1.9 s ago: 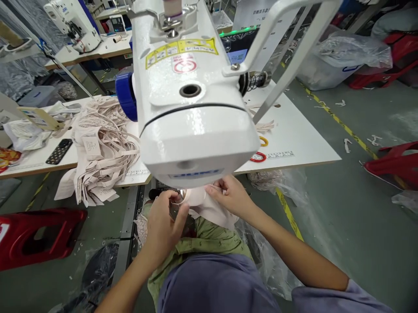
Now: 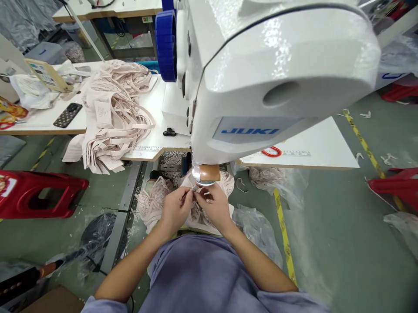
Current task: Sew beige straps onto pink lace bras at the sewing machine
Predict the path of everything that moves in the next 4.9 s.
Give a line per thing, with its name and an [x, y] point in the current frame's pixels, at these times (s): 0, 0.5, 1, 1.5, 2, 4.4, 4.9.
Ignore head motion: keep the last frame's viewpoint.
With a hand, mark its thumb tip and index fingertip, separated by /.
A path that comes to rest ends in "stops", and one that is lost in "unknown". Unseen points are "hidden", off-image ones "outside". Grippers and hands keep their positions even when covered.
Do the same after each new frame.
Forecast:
pink lace bra: [202, 213] [201, 218] [206, 211] [216, 210] [210, 212] [217, 222] [224, 189]
red and yellow handled scissors: [269, 151] [269, 151] [266, 155] [262, 145] [232, 209] [270, 145] [270, 145]
left hand: [191, 192]/[195, 195] [198, 194]/[201, 200] [199, 196]/[197, 207] [201, 189]/[200, 197] [201, 189]/[203, 197] [221, 198]/[214, 215] [205, 183]/[207, 175]
right hand: [196, 192]/[194, 186] [202, 193]/[203, 192] [266, 143]/[264, 145] [271, 148]/[264, 140] [238, 223]/[234, 207] [229, 191]/[216, 189] [218, 156]/[220, 155]

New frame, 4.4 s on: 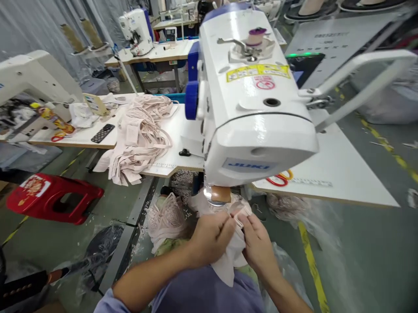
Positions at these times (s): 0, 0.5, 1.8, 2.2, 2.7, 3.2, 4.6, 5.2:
pink lace bra: [229, 243] [236, 210] [231, 205] [228, 205] [235, 204] [231, 207] [205, 246] [247, 263]
left hand: [233, 218]/[225, 235] [218, 202]/[220, 195] [211, 197]/[210, 193] [212, 197]/[211, 193] [217, 197]/[217, 193] [211, 196]/[215, 192] [186, 226]/[187, 237] [257, 254]/[240, 254]
right hand: [241, 214]/[228, 210] [231, 178]/[232, 177] unknown

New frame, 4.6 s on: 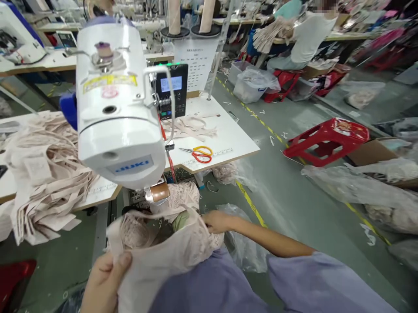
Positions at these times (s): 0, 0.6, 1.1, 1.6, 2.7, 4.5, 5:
pink lace bra: [167, 252] [202, 242] [195, 238] [187, 234] [181, 233] [170, 224] [171, 224]
beige strap: [196, 131] [196, 131] [200, 115] [187, 204] [177, 210] hidden hidden
left hand: [131, 250]/[142, 258] [205, 230]/[197, 238] unknown
right hand: [200, 228]/[205, 225] [184, 182]/[187, 186] [192, 115]/[188, 119] [193, 187]/[187, 196] [171, 219]/[167, 224] unknown

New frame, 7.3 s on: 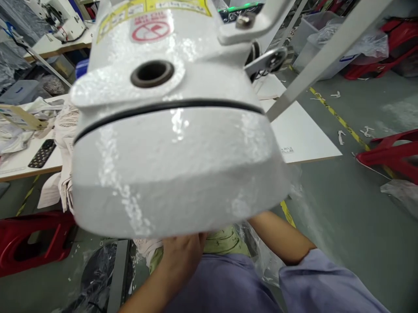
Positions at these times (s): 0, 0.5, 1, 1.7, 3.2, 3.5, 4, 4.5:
pink lace bra: hidden [210, 221] [199, 219] [196, 214] [192, 246] [188, 248] [193, 238] [182, 224]
beige strap: hidden hidden hidden [195, 193] [112, 246] [168, 237] [186, 231] hidden
left hand: [205, 217]/[200, 197] [184, 214]/[176, 197] [159, 203]/[172, 199] [153, 201]/[165, 196] [64, 222]/[69, 231] [162, 238]/[163, 246] [182, 236]/[180, 237] [177, 247]/[201, 229]

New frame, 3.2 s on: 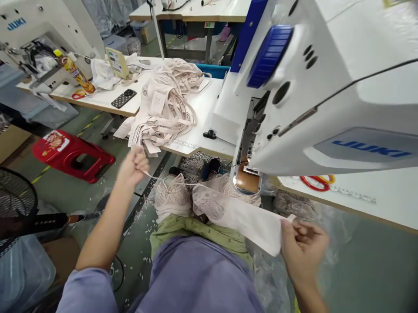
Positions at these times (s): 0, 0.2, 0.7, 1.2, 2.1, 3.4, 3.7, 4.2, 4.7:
pink lace bra: [235, 213] [227, 214] [233, 211] [225, 196] [219, 193] [219, 198] [219, 196] [230, 199] [225, 192]
beige strap: [163, 181] [211, 198] [228, 202] hidden hidden hidden [249, 202] [231, 233] [246, 207]
left hand: [141, 146]/[144, 153] [212, 194]/[207, 200] [225, 203]/[220, 204] [219, 208]/[237, 210] [225, 198]/[222, 189] [208, 198]/[216, 198] [215, 206]/[219, 195] [237, 209]/[237, 198] [235, 200]/[233, 192]
right hand: [283, 219]/[289, 219] [238, 211]/[236, 210] [233, 203]/[232, 209] [235, 193]/[232, 196] [228, 198]/[225, 200] unknown

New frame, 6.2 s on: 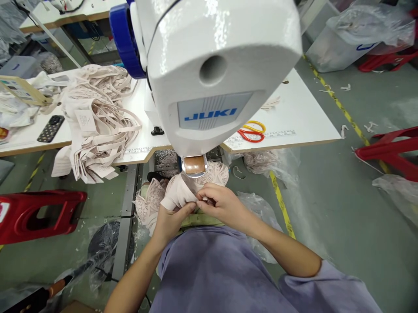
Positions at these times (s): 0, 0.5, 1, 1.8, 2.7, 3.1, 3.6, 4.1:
pink lace bra: [183, 191] [185, 187] [190, 187] [192, 183] [187, 191] [180, 171] [179, 171] [177, 173]
beige strap: [197, 202] [200, 194] [205, 195] [205, 189] [214, 180] [204, 163] stops
left hand: [195, 202]/[194, 194] [194, 195]/[195, 192] [200, 197]/[203, 201] [203, 189]/[198, 195] [162, 209]/[169, 170] [188, 193]/[194, 174] [195, 191]/[196, 170] [196, 189]/[197, 166]
right hand: [198, 202]/[199, 206] [209, 195]/[202, 195] [210, 199]/[211, 195] [201, 193]/[203, 195] [209, 185]/[209, 189] [203, 164]/[213, 166] [205, 162]/[199, 162] [211, 165]/[199, 164]

